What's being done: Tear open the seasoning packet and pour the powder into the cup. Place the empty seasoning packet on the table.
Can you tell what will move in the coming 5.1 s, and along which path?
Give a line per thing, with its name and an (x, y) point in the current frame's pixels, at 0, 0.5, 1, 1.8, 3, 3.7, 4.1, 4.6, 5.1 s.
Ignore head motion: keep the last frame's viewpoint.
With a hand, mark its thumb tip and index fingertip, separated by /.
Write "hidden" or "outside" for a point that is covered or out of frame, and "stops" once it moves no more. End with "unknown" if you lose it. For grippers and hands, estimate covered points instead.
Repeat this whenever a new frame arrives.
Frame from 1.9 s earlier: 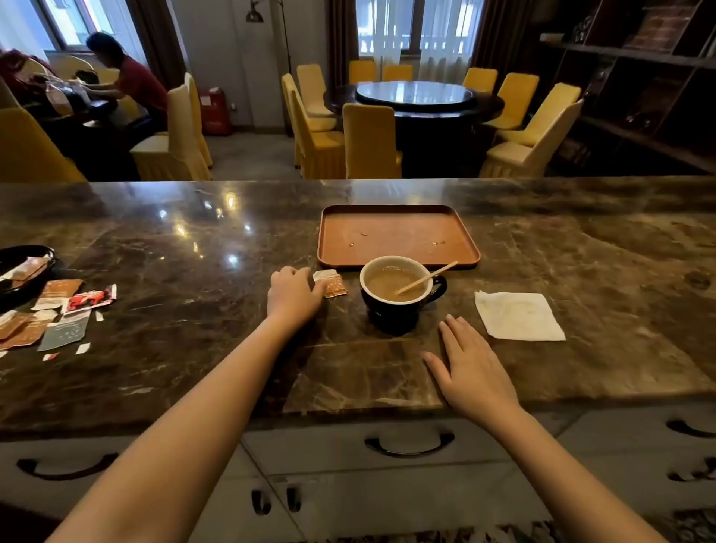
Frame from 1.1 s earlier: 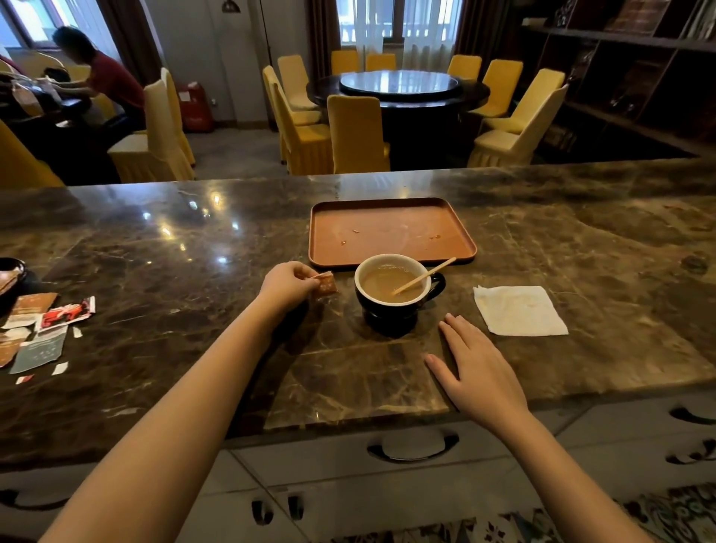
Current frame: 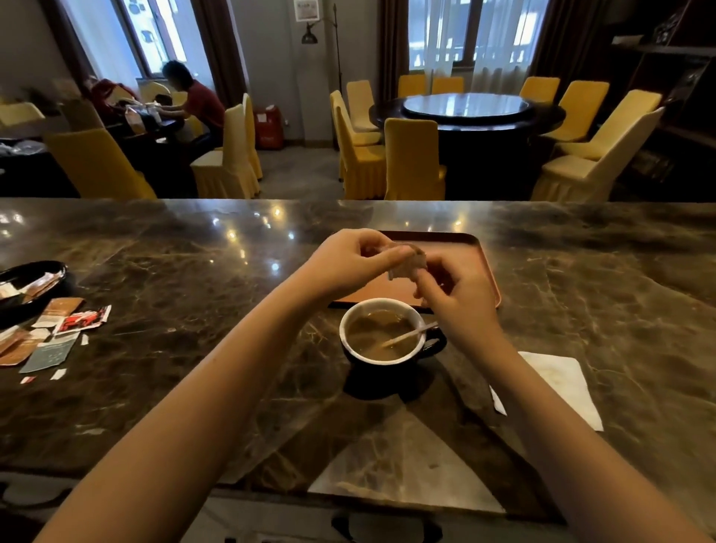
orange and white seasoning packet: (407, 263) (396, 268) (392, 273) (388, 278) (388, 279) (391, 305) (366, 297) (312, 304) (308, 339)
wooden stirring stick: (408, 335) (408, 335) (408, 335) (408, 335) (408, 335) (408, 335) (408, 335) (398, 320) (423, 316)
left hand: (410, 244)/(405, 256) (398, 273)/(391, 276) (390, 284)/(381, 289) (386, 290)/(377, 295) (386, 292)/(380, 293) (385, 274)/(385, 280) (361, 278)/(366, 270) (300, 289)/(306, 285) (291, 314)/(287, 296)
right hand: (413, 267)/(407, 265) (399, 278)/(396, 276) (394, 281)/(392, 280) (390, 285)/(396, 288) (390, 287)/(395, 290) (393, 319)/(391, 298) (449, 319)/(458, 296) (413, 296)/(403, 301) (431, 295)/(422, 306)

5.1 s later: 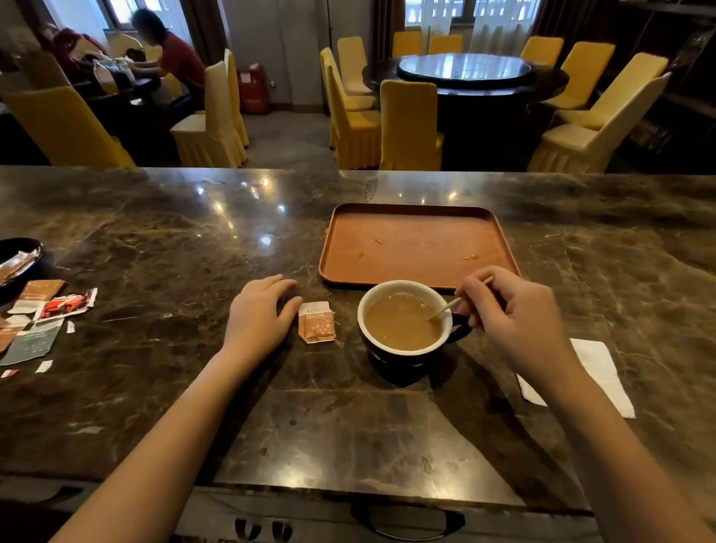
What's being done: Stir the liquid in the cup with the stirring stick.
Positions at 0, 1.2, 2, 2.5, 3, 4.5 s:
wooden stirring stick: (454, 302) (418, 324) (415, 313) (430, 291) (449, 316) (480, 323)
right hand: (463, 279)/(452, 291) (438, 307)/(422, 317) (428, 295)/(414, 310) (439, 272)/(433, 286) (463, 286)/(456, 303) (530, 345)/(502, 331)

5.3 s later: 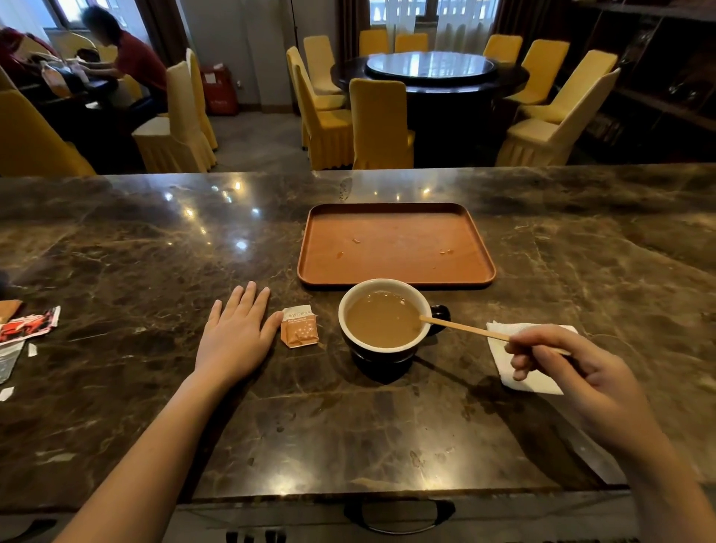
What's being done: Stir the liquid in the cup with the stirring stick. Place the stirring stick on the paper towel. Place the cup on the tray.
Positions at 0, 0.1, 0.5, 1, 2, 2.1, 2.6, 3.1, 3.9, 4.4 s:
wooden stirring stick: (481, 331) (490, 334) (528, 348) (529, 379) hidden hidden hidden hidden hidden hidden
black cup with white interior: (385, 326) (385, 326) (385, 326) (385, 326) (385, 326) (384, 326) (382, 325) (376, 305) (386, 223) (385, 223)
left hand: (279, 311)/(264, 282) (281, 310)/(265, 282) (283, 307)/(267, 278) (280, 310)/(264, 282) (279, 310)/(264, 283) (279, 311)/(264, 283) (281, 308)/(265, 280) (288, 266)/(273, 245) (290, 271)/(275, 247) (290, 271)/(274, 247)
right hand: (539, 350)/(509, 336) (550, 352)/(524, 339) (552, 384)/(544, 363) (534, 426)/(532, 390) (447, 307)/(439, 294) (438, 303)/(427, 309) (421, 292)/(419, 323) (417, 277)/(405, 303) (421, 209)/(412, 233) (417, 208)/(409, 233)

